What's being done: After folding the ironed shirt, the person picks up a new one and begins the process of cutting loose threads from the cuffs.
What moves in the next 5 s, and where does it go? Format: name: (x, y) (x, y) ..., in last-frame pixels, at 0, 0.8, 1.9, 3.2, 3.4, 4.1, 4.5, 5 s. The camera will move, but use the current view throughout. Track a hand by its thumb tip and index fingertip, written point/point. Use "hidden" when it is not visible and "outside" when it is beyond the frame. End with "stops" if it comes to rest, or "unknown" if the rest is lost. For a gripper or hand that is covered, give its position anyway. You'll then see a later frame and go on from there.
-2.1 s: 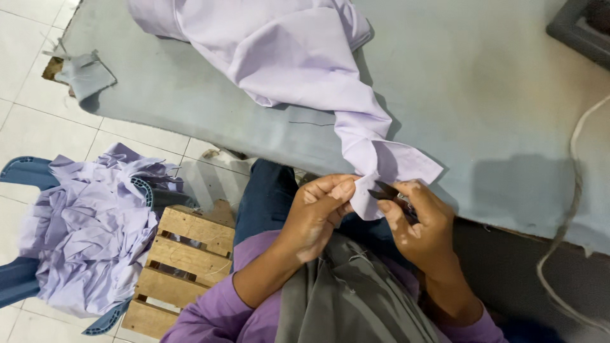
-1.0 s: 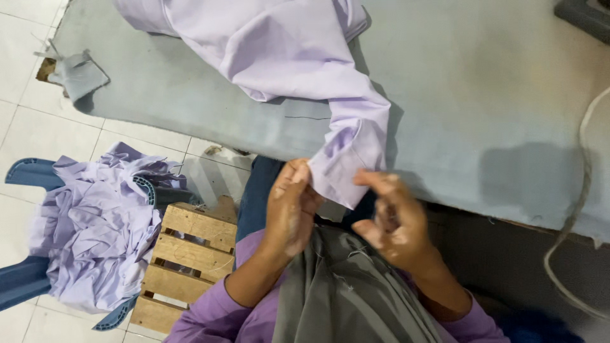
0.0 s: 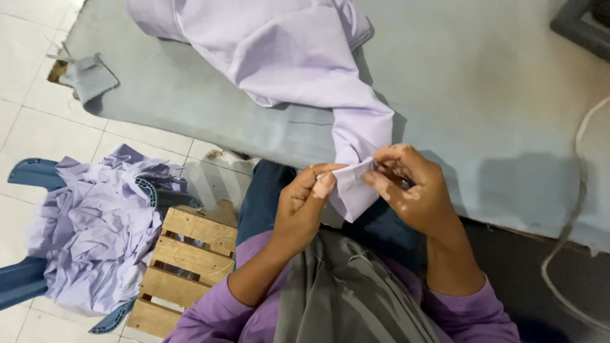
black thread snips: (398, 176) (398, 176) (388, 203) (381, 202) (380, 202) (417, 194) (387, 217) (377, 211)
left hand: (331, 181)/(345, 171) (351, 183)/(348, 182) (361, 186)/(366, 186) (364, 189)/(365, 187) (361, 187)/(361, 186) (360, 211)/(328, 172) (332, 193)/(337, 170) (354, 205)/(345, 199)
right hand: (368, 178)/(375, 159) (371, 176)/(373, 174) (393, 213)/(374, 220) (385, 210)/(371, 225) (383, 211)/(371, 227) (392, 179)/(402, 186) (367, 196)/(370, 198) (359, 199)/(358, 195)

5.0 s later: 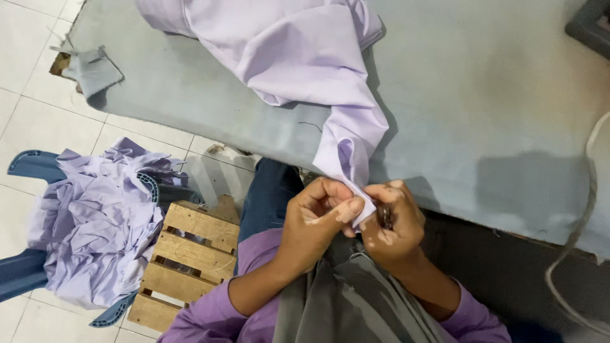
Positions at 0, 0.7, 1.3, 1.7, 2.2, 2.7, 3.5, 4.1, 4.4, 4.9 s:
lavender long-sleeved shirt: (288, 55) (287, 58) (286, 58) (285, 59) (289, 62) (291, 63) (295, 68) stops
black thread snips: (386, 215) (385, 188) (383, 196) (372, 207) (380, 189) (387, 196) (386, 201) (383, 212) (386, 206) (380, 207)
left hand: (362, 208)/(353, 201) (348, 198)/(345, 200) (350, 201)/(346, 196) (347, 200)/(342, 193) (347, 202)/(343, 196) (356, 205)/(348, 196) (354, 220)/(345, 213) (357, 221)/(356, 214) (361, 223)/(360, 217) (351, 208)/(349, 199)
right hand: (368, 203)/(367, 198) (359, 192)/(359, 189) (356, 205)/(358, 198) (356, 203)/(358, 205) (357, 209)/(355, 199) (361, 215)/(360, 210) (367, 223)/(369, 241) (363, 224)/(366, 230) (364, 222)/(362, 228) (346, 213)/(353, 216)

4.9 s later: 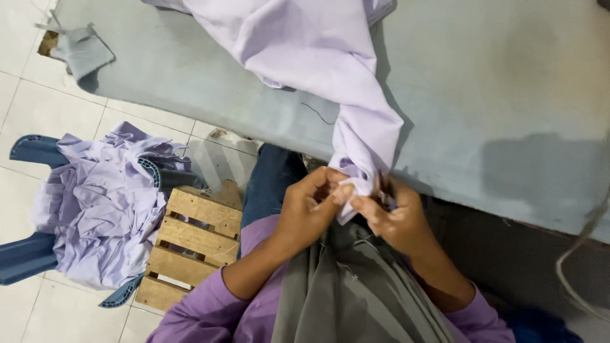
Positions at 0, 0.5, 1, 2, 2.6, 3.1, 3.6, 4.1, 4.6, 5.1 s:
lavender long-sleeved shirt: (297, 46) (293, 39) (290, 38) (294, 43) (296, 42) (291, 38) outside outside outside outside
black thread snips: (385, 193) (401, 197) (395, 201) (429, 220) (441, 228) (394, 216) (503, 156) (499, 139) (487, 145) (498, 144)
left hand: (354, 195)/(352, 185) (353, 193)/(357, 176) (350, 206)/(356, 187) (369, 209)/(369, 202) (364, 199)/(370, 196) (376, 201)/(381, 189) (438, 144)/(419, 144) (426, 147)/(419, 149) (452, 132)/(443, 135) (478, 116)/(462, 120)
right hand: (349, 200)/(357, 203) (388, 202)/(399, 189) (383, 210)/(393, 192) (399, 209)/(390, 215) (422, 224)/(419, 242) (374, 216)/(402, 189) (487, 147)/(508, 146) (481, 136)/(482, 128) (459, 151)/(465, 144) (457, 152)/(463, 154)

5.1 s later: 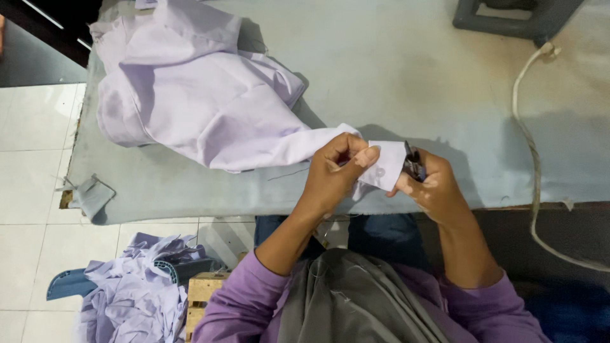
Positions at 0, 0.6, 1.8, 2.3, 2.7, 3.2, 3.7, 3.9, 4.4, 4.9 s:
lavender long-sleeved shirt: (202, 100) (201, 102) (198, 111) (209, 113) (196, 65) (202, 83) (213, 93) (220, 95) (232, 94) (256, 138)
black thread snips: (413, 163) (435, 179) (438, 186) (475, 167) (567, 50) (502, 102) (499, 94) (499, 99) (508, 75) (261, 32)
left hand: (378, 153)/(372, 158) (387, 167)/(377, 178) (376, 157)/(369, 158) (114, 114)/(87, 129) unknown
right hand: (387, 178)/(391, 178) (414, 188)/(418, 184) (412, 180)/(413, 178) (451, 174)/(452, 170) (561, 35)/(556, 19) (486, 99)/(490, 117) (473, 108)/(482, 122) (476, 111)/(489, 131) (488, 68)/(474, 65) (261, 53)/(269, 56)

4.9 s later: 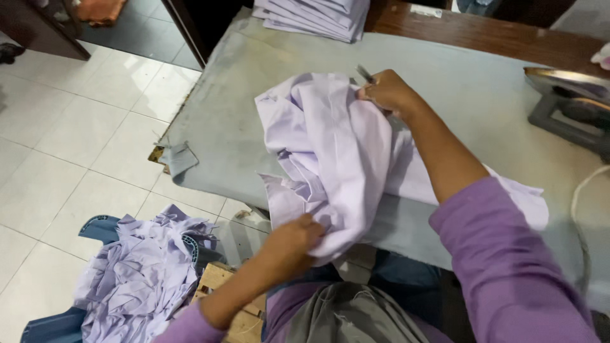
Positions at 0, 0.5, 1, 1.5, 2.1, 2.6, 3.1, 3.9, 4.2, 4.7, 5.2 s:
lavender long-sleeved shirt: (334, 157) (324, 110) (378, 151) (427, 93) (397, 108) (381, 101) (378, 121) (383, 128) (382, 127) (382, 124) (386, 132)
black thread snips: (368, 77) (500, 198) (454, 206) (579, 125) (488, 190) (481, 197) (485, 201) stops
loose dark thread: (376, 195) (376, 195) (376, 195) (376, 195) (376, 195) (376, 195) (373, 176) hidden hidden hidden hidden
left hand: (317, 256)/(327, 236) (186, 77)/(183, 68) (293, 125)/(278, 127) (293, 44)/(299, 36) (360, 133)/(358, 136) (407, 100)/(423, 78) (358, 196)/(353, 194) (303, 277)/(302, 287) (258, 294)/(253, 293) (338, 165)/(329, 165) (309, 270)/(305, 268)
right hand: (361, 93)/(366, 97) (475, 202)/(484, 208) (436, 209)/(432, 206) (537, 134)/(538, 130) (460, 194)/(464, 201) (454, 197)/(458, 208) (460, 199)/(461, 208) (454, 199)/(455, 206) (453, 201)/(456, 209) stops

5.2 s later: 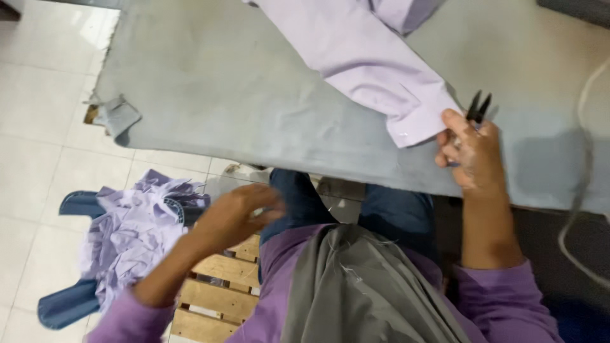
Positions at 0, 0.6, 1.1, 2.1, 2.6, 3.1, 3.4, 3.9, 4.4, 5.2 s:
lavender long-sleeved shirt: (355, 43) (333, 29) (335, 36) outside outside outside outside outside outside outside
black thread snips: (475, 116) (461, 160) (399, 160) (389, 158) (404, 147) (397, 199) (389, 162) (401, 147) (389, 145) (457, 141)
left hand: (283, 219)/(280, 218) (371, 157)/(361, 144) (366, 165)/(376, 162) (360, 162)/(363, 156) (365, 169)/(364, 155) (351, 164)/(347, 149) (360, 165)/(363, 151) (357, 161)/(361, 148) (361, 163)/(367, 152) (320, 128)/(323, 119)
right hand: (444, 119)/(445, 130) (424, 154)/(430, 157) (380, 153)/(373, 155) (387, 168)/(379, 152) (379, 165)/(388, 139) (380, 208)/(399, 213) (400, 171)/(372, 154) (391, 162)/(388, 133) (394, 153)/(382, 136) (423, 140)/(423, 140)

